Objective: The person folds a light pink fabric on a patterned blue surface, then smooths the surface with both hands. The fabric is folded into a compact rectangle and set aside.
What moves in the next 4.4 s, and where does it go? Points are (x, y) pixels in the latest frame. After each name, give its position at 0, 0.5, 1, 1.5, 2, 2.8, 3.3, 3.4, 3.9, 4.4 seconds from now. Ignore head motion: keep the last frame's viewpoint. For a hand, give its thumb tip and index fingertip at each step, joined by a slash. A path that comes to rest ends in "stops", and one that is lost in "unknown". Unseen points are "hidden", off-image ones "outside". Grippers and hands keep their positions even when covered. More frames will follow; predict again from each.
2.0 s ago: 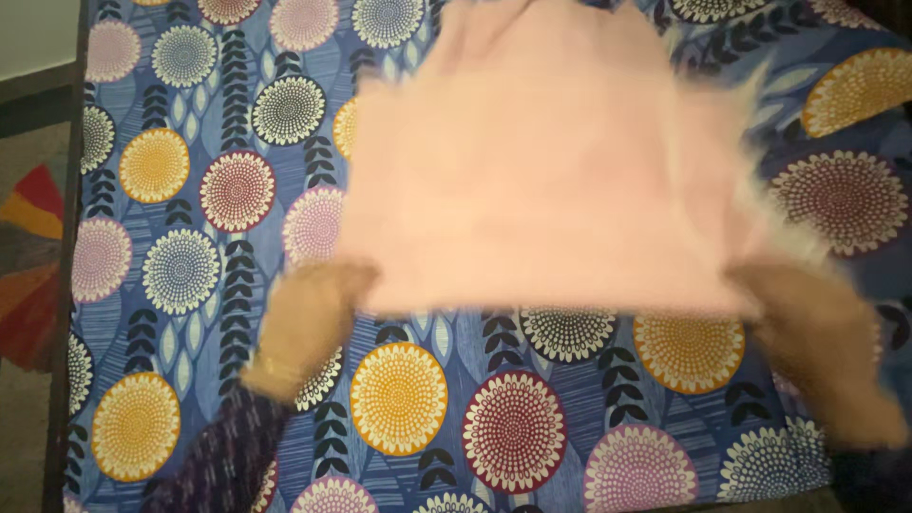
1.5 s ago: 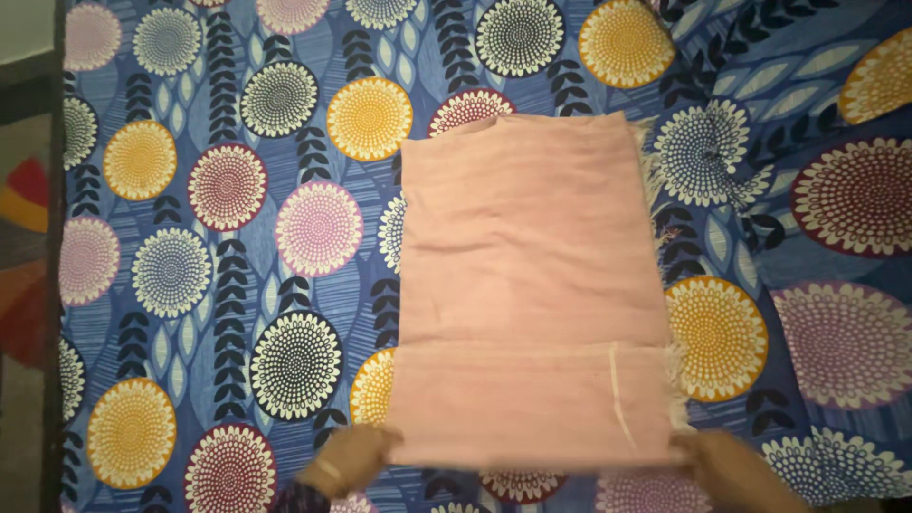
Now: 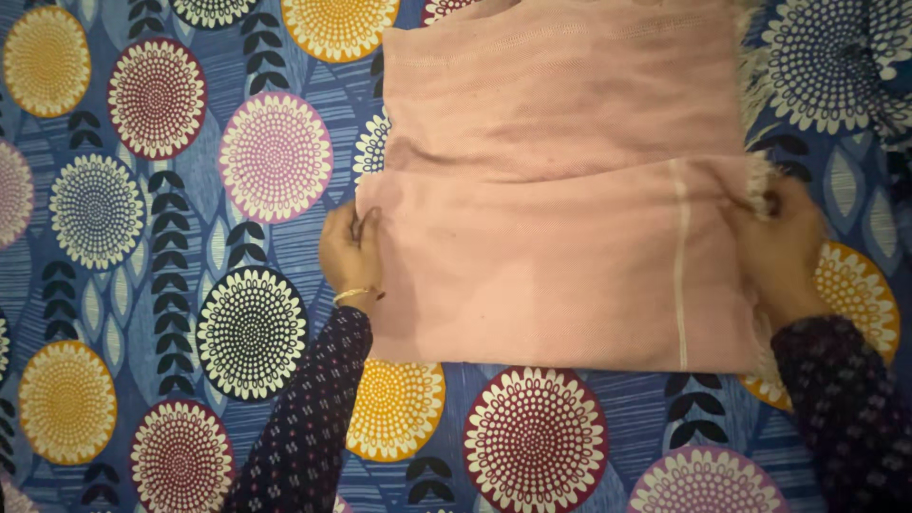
light pink fringed fabric: (563, 192) (562, 184) (540, 363) (546, 289) (548, 300) (506, 313) (885, 274) outside (908, 250) (891, 276)
left hand: (376, 216)/(361, 213) (437, 336)/(446, 304) (359, 464)/(372, 440) (385, 330)/(349, 319) (315, 310)/(321, 300) (390, 307)/(380, 306) (897, 25)/outside outside outside (834, 44)/(780, 56)
right hand: (721, 202)/(751, 191) (671, 361)/(660, 299) (788, 437)/(765, 403) (721, 305)/(768, 285) (759, 346)/(755, 352) (672, 401)/(655, 401) outside outside outside outside

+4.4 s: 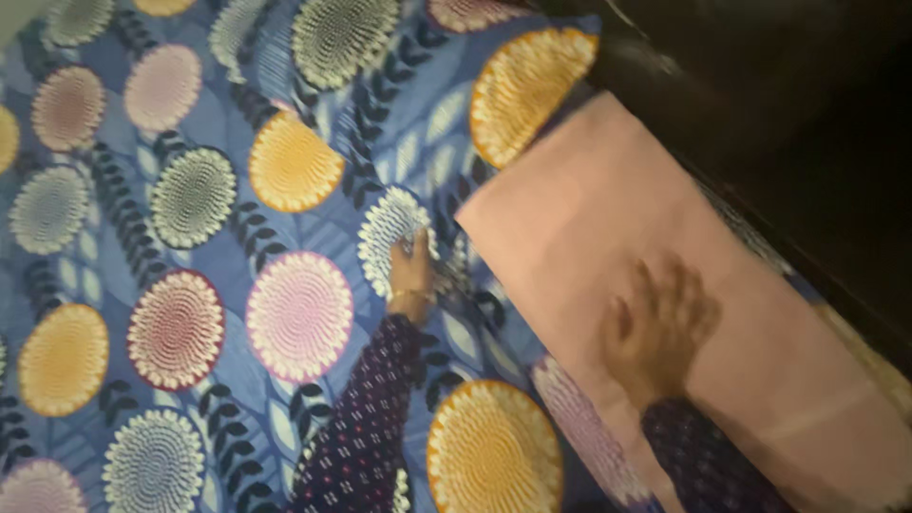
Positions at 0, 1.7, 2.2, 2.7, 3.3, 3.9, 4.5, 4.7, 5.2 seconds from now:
light pink fringed fabric: (670, 313) (670, 313) (670, 313) (670, 313) (670, 313) (670, 313) (670, 313) (659, 318) (643, 293)
blue floral pillow: (428, 78) (419, 78) (416, 34) (424, 74) (428, 108) stops
left hand: (429, 229)/(420, 237) (366, 108)/(355, 128) (334, 60)/(328, 52) (405, 174)/(375, 182) (477, 226)/(463, 234) (488, 244)/(463, 230) (532, 277)/(491, 241) (536, 312)/(474, 302) (532, 320)/(497, 304)
right hand: (614, 302)/(637, 263) (628, 294)/(649, 278) unknown

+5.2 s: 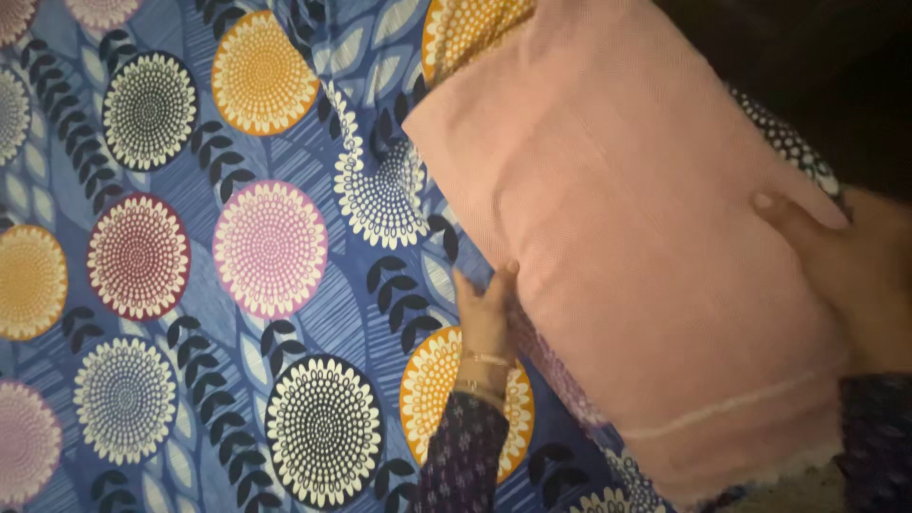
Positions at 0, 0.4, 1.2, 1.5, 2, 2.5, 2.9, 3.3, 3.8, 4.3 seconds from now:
light pink fringed fabric: (634, 242) (610, 238) (610, 238) hidden hidden hidden hidden hidden hidden hidden
left hand: (514, 264)/(480, 245) (522, 264)/(446, 222) (353, 455)/(323, 418) outside outside/(193, 493) outside outside/(228, 512) outside outside (238, 405)/(219, 379)
right hand: (759, 207)/(798, 212) (656, 230)/(692, 179) (407, 373)/(418, 324) (316, 421)/(322, 374) (254, 492)/(246, 454) (253, 490)/(247, 454) (248, 492)/(244, 457) (244, 493)/(240, 457) (247, 492)/(242, 455) (253, 492)/(248, 454)

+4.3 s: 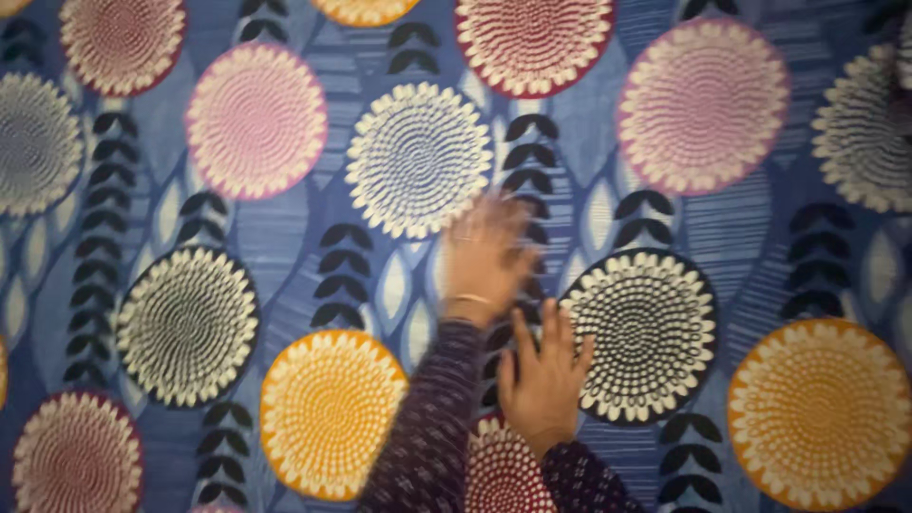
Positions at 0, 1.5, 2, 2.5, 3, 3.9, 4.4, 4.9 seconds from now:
left hand: (539, 258)/(528, 217) (494, 250)/(465, 202) (499, 243)/(468, 193) (497, 258)/(469, 214) (489, 252)/(463, 200) (492, 235)/(471, 189) (501, 251)/(481, 206) (309, 434)/(269, 396)
right hand: (507, 355)/(523, 315) (481, 107)/(530, 55) outside (289, 128)/(280, 80) (502, 89)/(517, 54) (514, 290)/(532, 248) (782, 417)/(831, 407) outside/(381, 483)

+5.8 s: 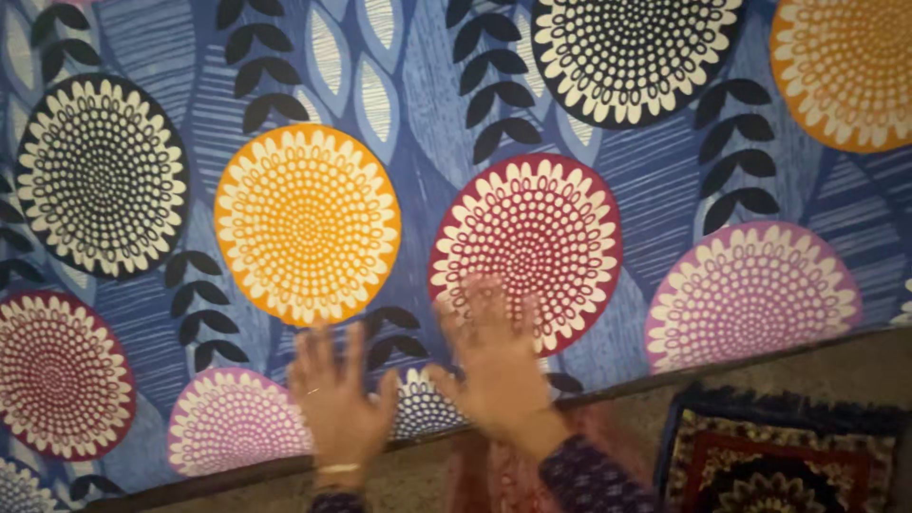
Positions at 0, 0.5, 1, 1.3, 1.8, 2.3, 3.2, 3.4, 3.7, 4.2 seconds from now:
left hand: (397, 368)/(357, 319) (621, 439)/(600, 378) (595, 409)/(594, 379) (507, 452)/(497, 402) (459, 452)/(456, 412) (430, 381)/(410, 340) (360, 416)/(340, 376) (262, 434)/(214, 413) (304, 463)/(273, 434) (330, 463)/(322, 432)
right hand: (436, 369)/(452, 298) (615, 424)/(610, 375) (603, 401)/(600, 368) (540, 439)/(539, 393) (474, 436)/(476, 400) (454, 380)/(456, 365) (372, 399)/(364, 360) (360, 426)/(347, 387) (355, 444)/(332, 424) (345, 459)/(330, 433)

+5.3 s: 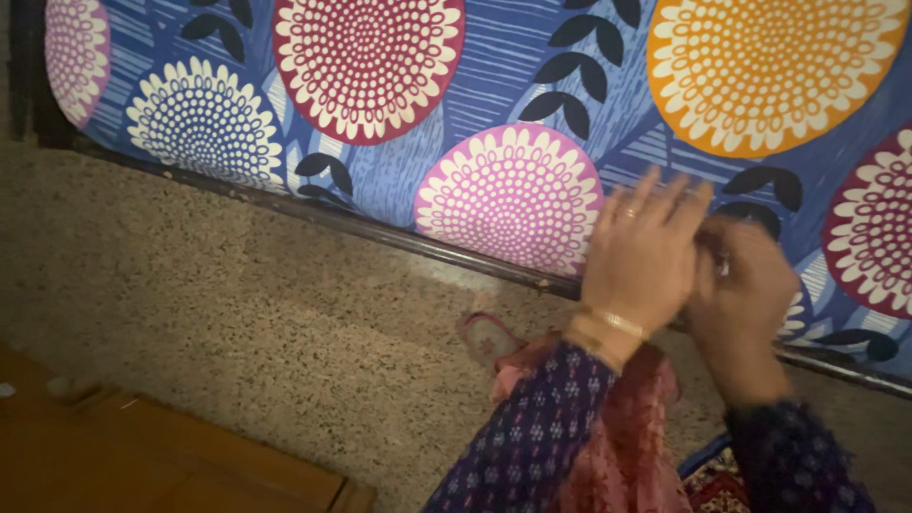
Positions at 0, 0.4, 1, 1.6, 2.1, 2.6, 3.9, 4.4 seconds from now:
left hand: (683, 236)/(690, 193) (425, 159)/(387, 116) (541, 118)/(515, 59) (736, 99)/(737, 30) (363, 26)/outside (573, 118)/(560, 44) (367, 253)/(380, 218) (369, 243)/(381, 219)
right hand: (699, 245)/(696, 230) (619, 147)/(662, 93) (619, 148)/(667, 92) (623, 144)/(680, 89) (614, 154)/(663, 98) (618, 156)/(665, 99) (388, 265)/(398, 225) (382, 250)/(388, 225)

